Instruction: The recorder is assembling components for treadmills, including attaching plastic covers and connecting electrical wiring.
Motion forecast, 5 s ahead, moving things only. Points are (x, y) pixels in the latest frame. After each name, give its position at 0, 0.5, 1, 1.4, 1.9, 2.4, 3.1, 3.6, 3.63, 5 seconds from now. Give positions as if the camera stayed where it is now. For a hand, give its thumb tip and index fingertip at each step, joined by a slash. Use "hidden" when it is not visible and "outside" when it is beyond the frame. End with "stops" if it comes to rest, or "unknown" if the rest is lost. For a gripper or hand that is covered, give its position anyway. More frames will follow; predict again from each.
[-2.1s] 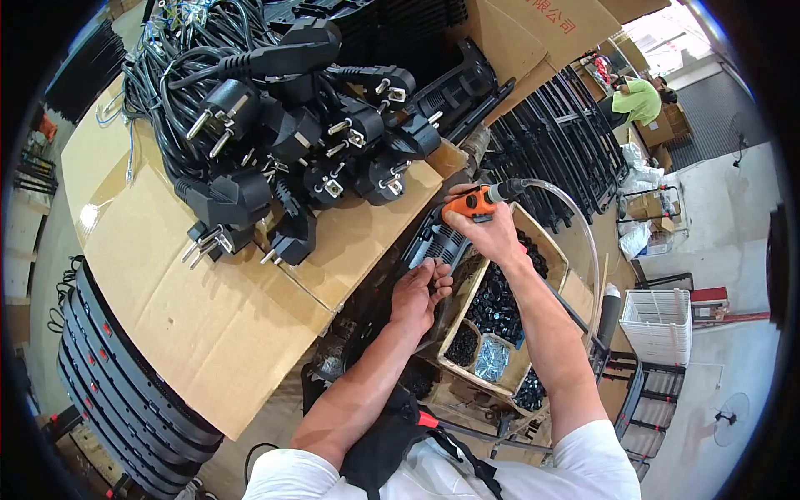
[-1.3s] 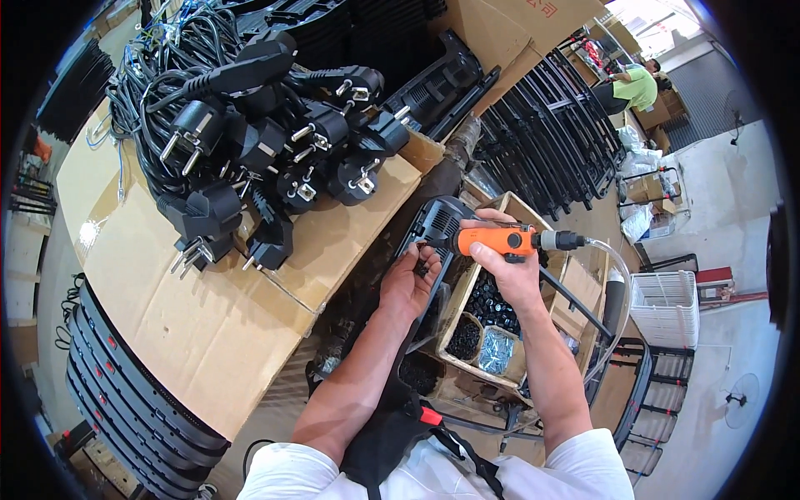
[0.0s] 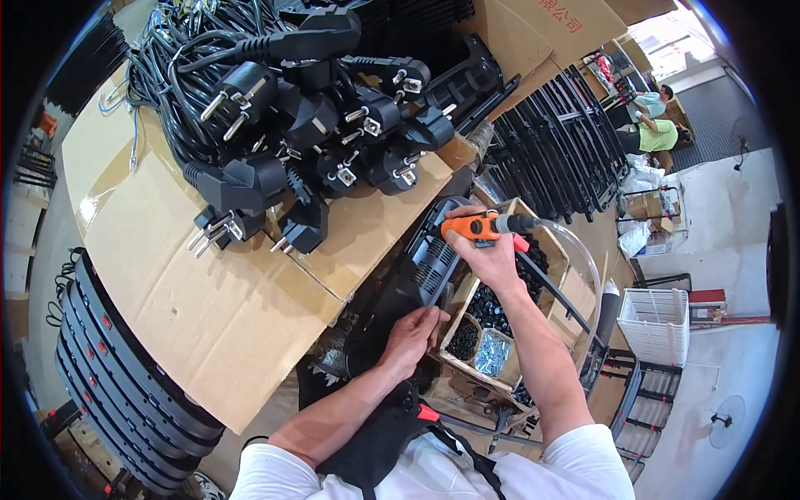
orange pneumatic screwdriver: (475, 226) (504, 284) (494, 351) (492, 350) (489, 347) (479, 349) (422, 328) (442, 345) (448, 350) (401, 360)
left hand: (435, 312)/(445, 323) (404, 314)/(419, 324) (396, 313)/(414, 323) (398, 316)/(414, 324) (395, 316)/(412, 323) (391, 317)/(412, 317) (396, 351)/(411, 349) (379, 340)/(392, 341) (377, 340)/(391, 341) (385, 345)/(398, 339)
right hand: (451, 238)/(454, 219) (481, 289)/(492, 252) (473, 355)/(482, 316) (474, 351)/(484, 318) (480, 343)/(486, 315) (464, 345)/(474, 314) (401, 334)/(404, 306) (416, 350)/(427, 307) (420, 355)/(431, 312) (384, 359)/(387, 332)

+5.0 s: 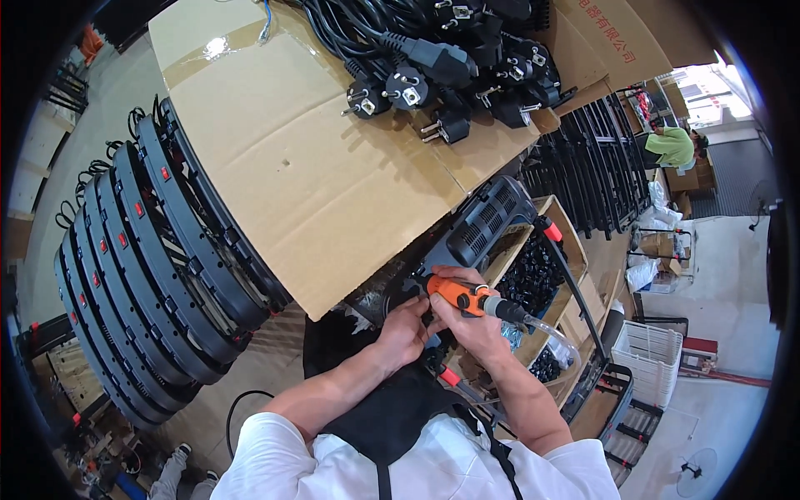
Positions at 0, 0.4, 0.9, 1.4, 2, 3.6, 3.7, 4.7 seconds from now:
orange pneumatic screwdriver: (460, 295) (535, 331) (524, 463) (460, 375) stops
treadmill frame with vented black cover: (456, 246) (456, 246) (456, 246) (440, 242) (439, 242) (159, 372) (159, 357) (139, 302)
left hand: (423, 296)/(437, 293) (442, 303)/(455, 306) (505, 322)/(504, 319) (470, 382)/(440, 379) (472, 391)/(460, 392) (92, 374)/(90, 368) (90, 358)/(87, 350) (94, 309)/(114, 290)
right hand: (435, 298)/(443, 272) (509, 333)/(529, 302) (506, 462)/(516, 452) (459, 376)/(449, 372) (568, 264)/(569, 259) (256, 461)/(248, 453) (245, 458)/(238, 448) (276, 433)/(281, 424)

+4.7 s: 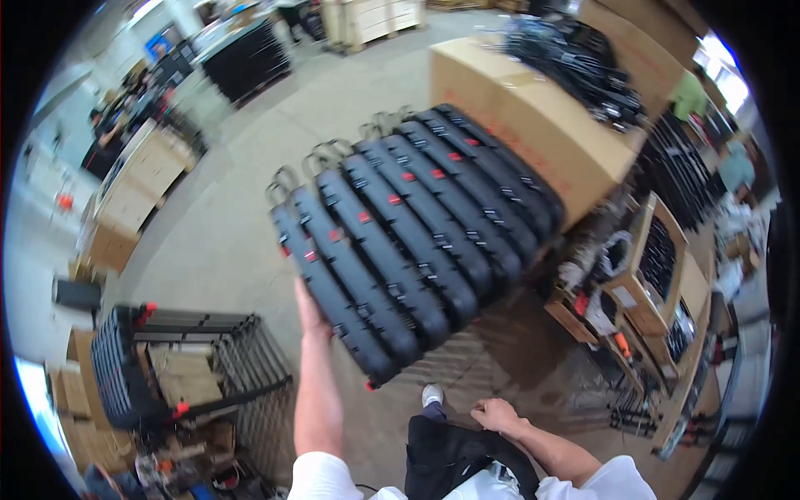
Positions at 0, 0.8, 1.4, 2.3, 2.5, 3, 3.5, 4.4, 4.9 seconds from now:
bare black treadmill frame with red clips: hidden (702, 418) (706, 411) (645, 492) (646, 496) (694, 344) (649, 310) (632, 319) (632, 319)
black pneumatic drill: (644, 387) (644, 387) (644, 387) (644, 387) (644, 387) (644, 387) (644, 387) (646, 393) (708, 419)
left hand: (294, 276)/(319, 266) (640, 352)/(630, 339) (674, 371)/(669, 369) (680, 488)/(673, 489) (686, 478)/(679, 481) (663, 279)/(659, 283) (566, 237)/(556, 241) (677, 291)/(675, 290) (719, 408)/(711, 417)
right hand: (474, 415)/(475, 409) (709, 431)/(707, 433) (712, 430)/(707, 433) (621, 483)/(617, 476) (616, 475)/(611, 470) (673, 482)/(672, 479) (693, 401)/(691, 401) (640, 399)/(641, 403) (703, 420)/(696, 429)

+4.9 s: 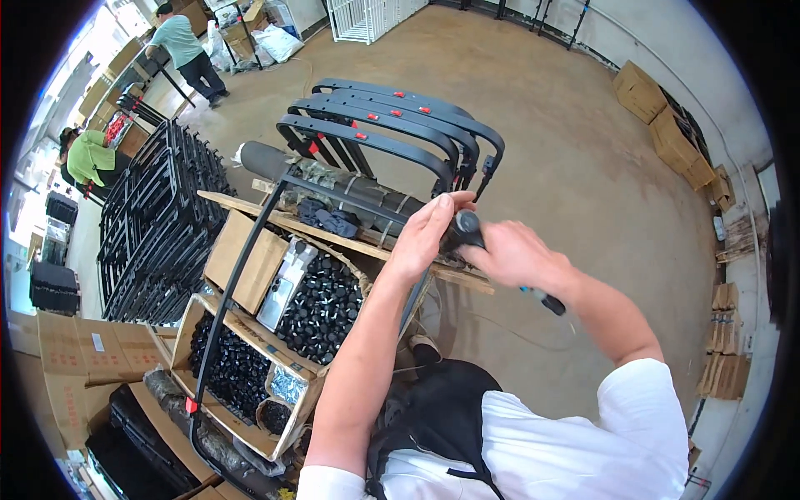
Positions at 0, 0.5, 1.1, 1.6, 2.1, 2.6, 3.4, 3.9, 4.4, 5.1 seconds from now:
black pneumatic drill: (470, 234) (465, 228) (464, 230) (373, 177) (258, 153) (263, 157) (224, 197) (243, 432) (246, 428) (245, 425)
left hand: (449, 200)/(468, 204) (457, 198)/(464, 201) (455, 199)/(464, 203) (364, 150)/(374, 156) (248, 133)/(256, 133) (253, 138)/(261, 139) (207, 187)/(216, 186) (233, 421)/(245, 426) stops
right hand: (471, 255)/(487, 252) (456, 239)/(472, 233) (465, 245)/(475, 249) (378, 195)/(397, 198) (261, 158)/(272, 160) (269, 165)/(282, 168) (232, 212)/(239, 208) (266, 429)/(242, 422) (264, 429)/(240, 419) (262, 426)/(234, 412)

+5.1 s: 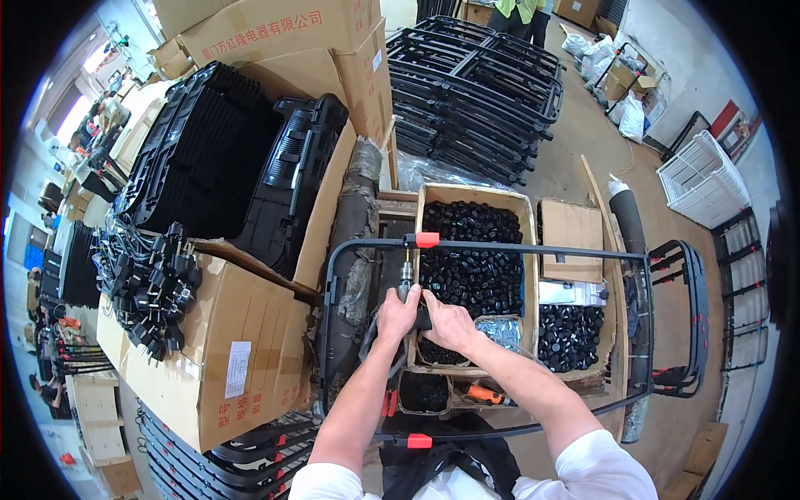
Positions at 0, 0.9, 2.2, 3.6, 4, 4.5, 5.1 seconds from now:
black pneumatic drill: (414, 309) (413, 310) (429, 307) (431, 330) (433, 450) (404, 471) (404, 464)
left hand: (417, 287)/(400, 299) (419, 292)/(397, 299) (437, 289)/(413, 296) (440, 313)/(413, 316) (437, 450)/(427, 446) (404, 461)/(398, 462) (404, 453)/(396, 451)
right hand: (429, 331)/(429, 292) (427, 335)/(425, 312) (441, 333)/(447, 295) (443, 354)/(444, 328) (447, 479)/(446, 455) (417, 488)/(415, 467) (415, 483)/(418, 458)

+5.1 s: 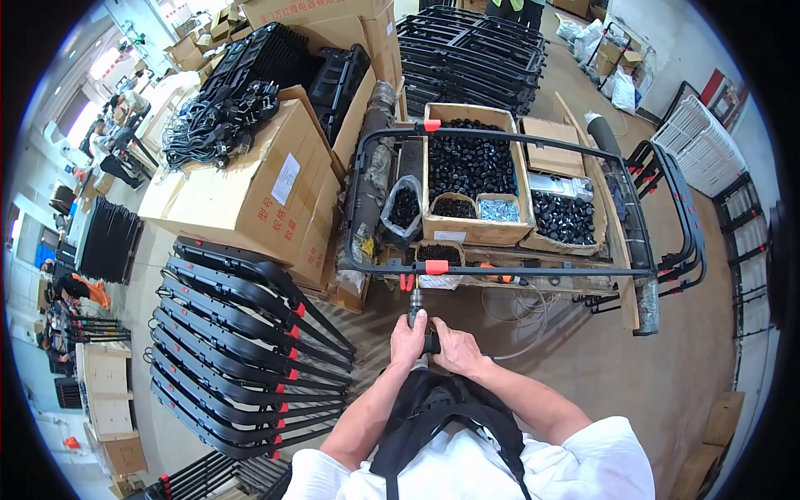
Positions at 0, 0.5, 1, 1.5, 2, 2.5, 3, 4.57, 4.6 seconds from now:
left hand: (422, 313)/(414, 324) (419, 309)/(413, 321) (419, 315)/(414, 328) (434, 318)/(430, 331) (436, 313)/(429, 322) (434, 309)/(428, 321) (440, 318)/(435, 327) (580, 183)/(578, 186) (586, 179)/(583, 182)
right hand: (435, 357)/(437, 320) (428, 352)/(430, 330) (431, 359)/(429, 337) (448, 361)/(447, 330) (445, 357)/(449, 321) (446, 353)/(445, 328) (451, 358)/(447, 335) (569, 250)/(568, 252) (564, 248)/(563, 249)

